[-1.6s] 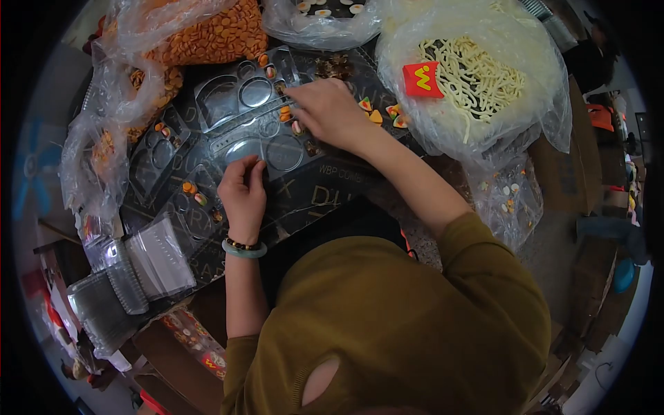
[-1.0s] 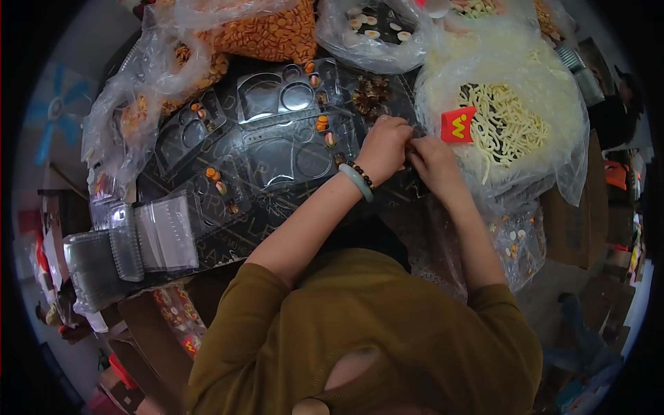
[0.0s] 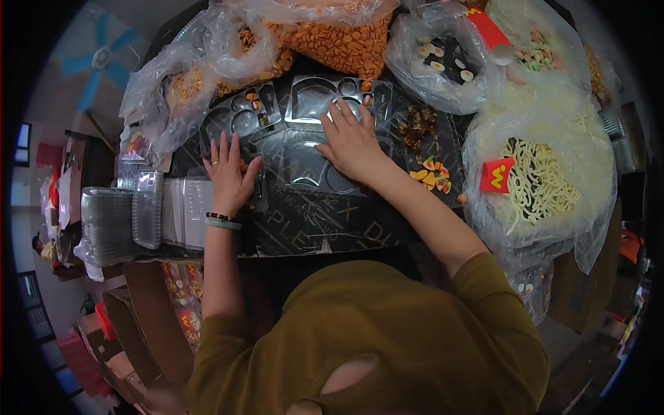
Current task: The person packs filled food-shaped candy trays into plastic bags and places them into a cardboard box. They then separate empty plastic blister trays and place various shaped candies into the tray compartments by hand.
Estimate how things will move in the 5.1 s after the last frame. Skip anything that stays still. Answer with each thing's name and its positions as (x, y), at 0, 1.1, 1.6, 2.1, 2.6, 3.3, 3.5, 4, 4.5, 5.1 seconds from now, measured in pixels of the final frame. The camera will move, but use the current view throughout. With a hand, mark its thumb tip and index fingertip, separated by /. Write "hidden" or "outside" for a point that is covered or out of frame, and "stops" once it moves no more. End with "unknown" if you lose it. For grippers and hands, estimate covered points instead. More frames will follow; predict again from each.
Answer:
fried egg gummy: hidden hidden hidden hidden (410, 66) (352, 85) (348, 87) (340, 91) (333, 95) (333, 95)
fried egg gummy: hidden hidden hidden hidden hidden (316, 107) (312, 108) (284, 100) (236, 109) (238, 110)
fried egg gummy: hidden hidden hidden hidden hidden hidden hidden (240, 112) (218, 122) (217, 170)
left hand: (258, 161)/(234, 136) (386, 147)/(394, 119) (413, 69)/(419, 67) (399, 75)/(416, 69) (401, 64)/(407, 61) (319, 113)/(319, 100) (310, 114)/(311, 108) (239, 110)/(240, 101) (213, 122)/(212, 115) (192, 171)/(192, 153)
right hand: (320, 148)/(324, 118) (416, 51)/(417, 45) (432, 80)/(413, 55) (437, 60)/(439, 56) (417, 61)/(412, 56) (357, 90)/(358, 86) (336, 96)/(337, 94) (279, 100)/(282, 95) (225, 103)/(230, 96) (216, 168)/(216, 164)

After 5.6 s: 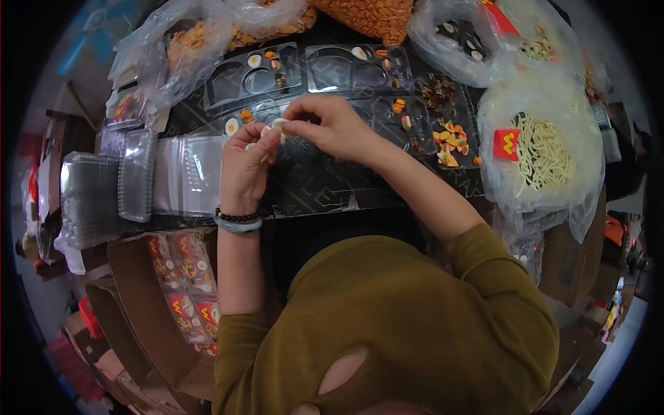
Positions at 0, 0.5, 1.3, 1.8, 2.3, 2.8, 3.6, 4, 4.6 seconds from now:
fried egg gummy: (279, 126) (386, 110) stops
pair of fried egg gummies: (261, 136) (350, 140) (419, 127) (456, 122) stops
plastic bag of pastel marshmallows: (539, 41) (539, 41) (539, 41) (537, 45) (541, 35) (546, 33) (556, 40) (551, 37) (536, 38)
left hand: (272, 133)/(268, 126) (361, 134)/(360, 127) (479, 141)/(478, 125) (405, 151)/(403, 124) (406, 121)/(408, 99) (416, 139)/(422, 116) (551, 49)/(550, 38) outside (508, 20)/(516, 8)
right hand: (290, 128)/(287, 121) (391, 108)/(391, 107) (538, 68)/(538, 67) (550, 64)/(565, 72) (570, 22)/(561, 27) (590, 36)/(584, 35) (610, 92)/(610, 86) (612, 80)/(611, 70) (541, 60)/(537, 35)

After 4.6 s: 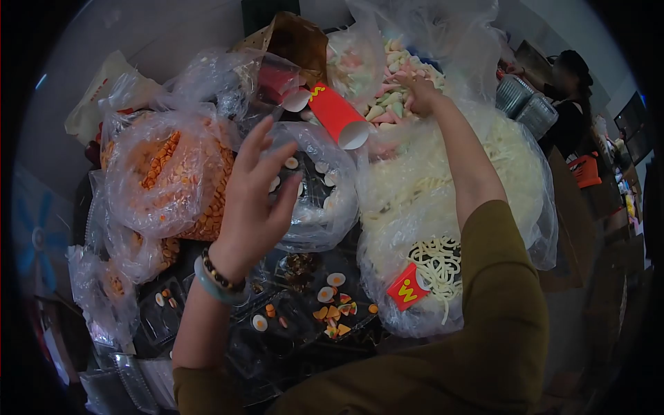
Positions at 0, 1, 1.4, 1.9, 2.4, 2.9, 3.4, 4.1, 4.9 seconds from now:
pale yellow cone marshmallow: hidden hidden (273, 287) (168, 281) (173, 285) stops
green cone marshmallow: hidden (399, 115) (353, 159) (301, 212) (259, 257) stops
pink cone marshmallow: hidden (416, 131) hidden hidden hidden (284, 322) stops
pink cone marshmallow: hidden (430, 134) hidden hidden hidden (209, 365) (194, 346) stops
left hand: (293, 178)/(294, 144) (304, 293)/(305, 276) (254, 304)/(256, 282) (176, 299)/(174, 294) (219, 362)/(206, 352) (222, 377)/(187, 368) (206, 388)/(186, 382) (213, 372)/(186, 354) (122, 270)/(121, 262)
right hand: (414, 108)/(397, 79) (399, 106)/(391, 95) (277, 295)/(255, 287) (249, 259)/(248, 250) (269, 303)/(272, 295) (165, 350)/(174, 354) (180, 343)/(177, 334) (289, 346)/(281, 322) (272, 360)/(259, 350)

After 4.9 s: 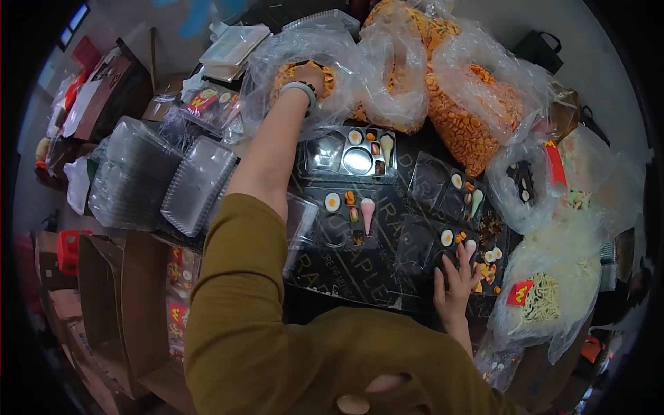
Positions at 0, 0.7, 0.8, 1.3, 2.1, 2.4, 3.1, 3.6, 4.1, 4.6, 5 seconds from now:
pizza slice gummies: hidden (283, 105) (305, 129) (434, 192) (449, 189) (451, 189) (442, 184) (450, 194) (451, 187) (456, 196) (455, 198)
left hand: (317, 84)/(316, 79) (290, 79)/(301, 81) (310, 101)/(324, 101) (439, 185)/(437, 188) (449, 188)/(449, 186) (450, 186)/(450, 185) (451, 189)/(447, 187) (444, 194)/(441, 190) (457, 195)/(460, 178) (453, 195)/(454, 190) (451, 197)/(452, 193)
right hand: (438, 274)/(444, 259) (422, 229)/(423, 218) (412, 199)/(411, 183) (462, 193)/(461, 188) (460, 205)/(459, 201) (461, 199)/(462, 196) (452, 203)/(454, 198) (461, 204)/(458, 200) (459, 196)/(459, 187) (470, 201)/(468, 197) (468, 208)/(465, 201)

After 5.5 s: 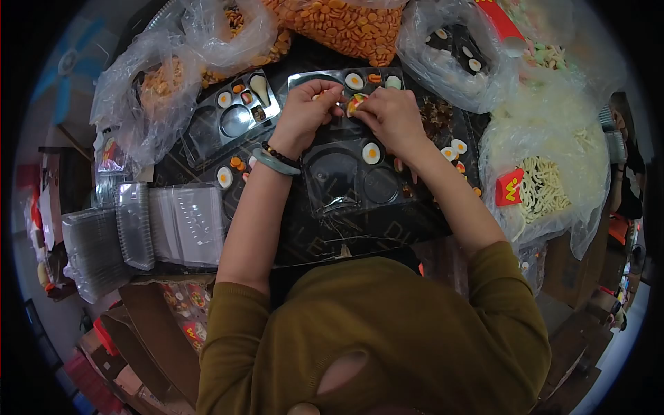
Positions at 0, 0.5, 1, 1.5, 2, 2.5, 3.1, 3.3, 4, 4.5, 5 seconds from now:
left hand: (340, 89)/(343, 88) (355, 89)/(366, 87) (348, 106)/(353, 75) (350, 110)/(348, 104) (352, 111)/(343, 106) (351, 106)/(345, 102) (349, 106)/(343, 105) (351, 106)/(344, 103) (350, 105)/(342, 103) (350, 108)/(345, 105) (360, 96)/(351, 94)
right hand: (364, 114)/(363, 108) (368, 98)/(364, 96) (380, 105)/(378, 96) (368, 109)/(373, 110) (373, 122)/(373, 117) (380, 109)/(377, 101) (373, 115)/(373, 114) (381, 109)/(377, 103) (359, 124)/(363, 122) (381, 118)/(377, 113) (377, 114)/(374, 103)

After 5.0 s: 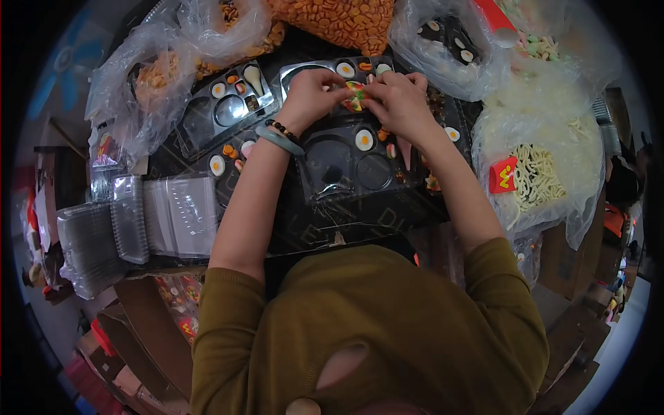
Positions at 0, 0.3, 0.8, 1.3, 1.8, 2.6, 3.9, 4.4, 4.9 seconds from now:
pizza slice gummies: hidden (342, 113) (368, 156) (372, 163) (373, 159) (368, 163) stops
left hand: (352, 83)/(343, 83) (329, 85)/(343, 85) (339, 150)/(348, 138) (356, 170)/(362, 152) (363, 162)/(366, 156) (349, 169)/(355, 154) (366, 179)/(366, 138) (354, 176)/(360, 166) (354, 176)/(357, 167)
right hand: (369, 102)/(367, 91) (351, 125)/(348, 101) (375, 157)/(372, 149) (382, 165)/(383, 159) (389, 165)/(386, 161) (377, 178)/(373, 171) (378, 181)/(377, 173) (397, 177)/(392, 175) (380, 176)/(372, 175)

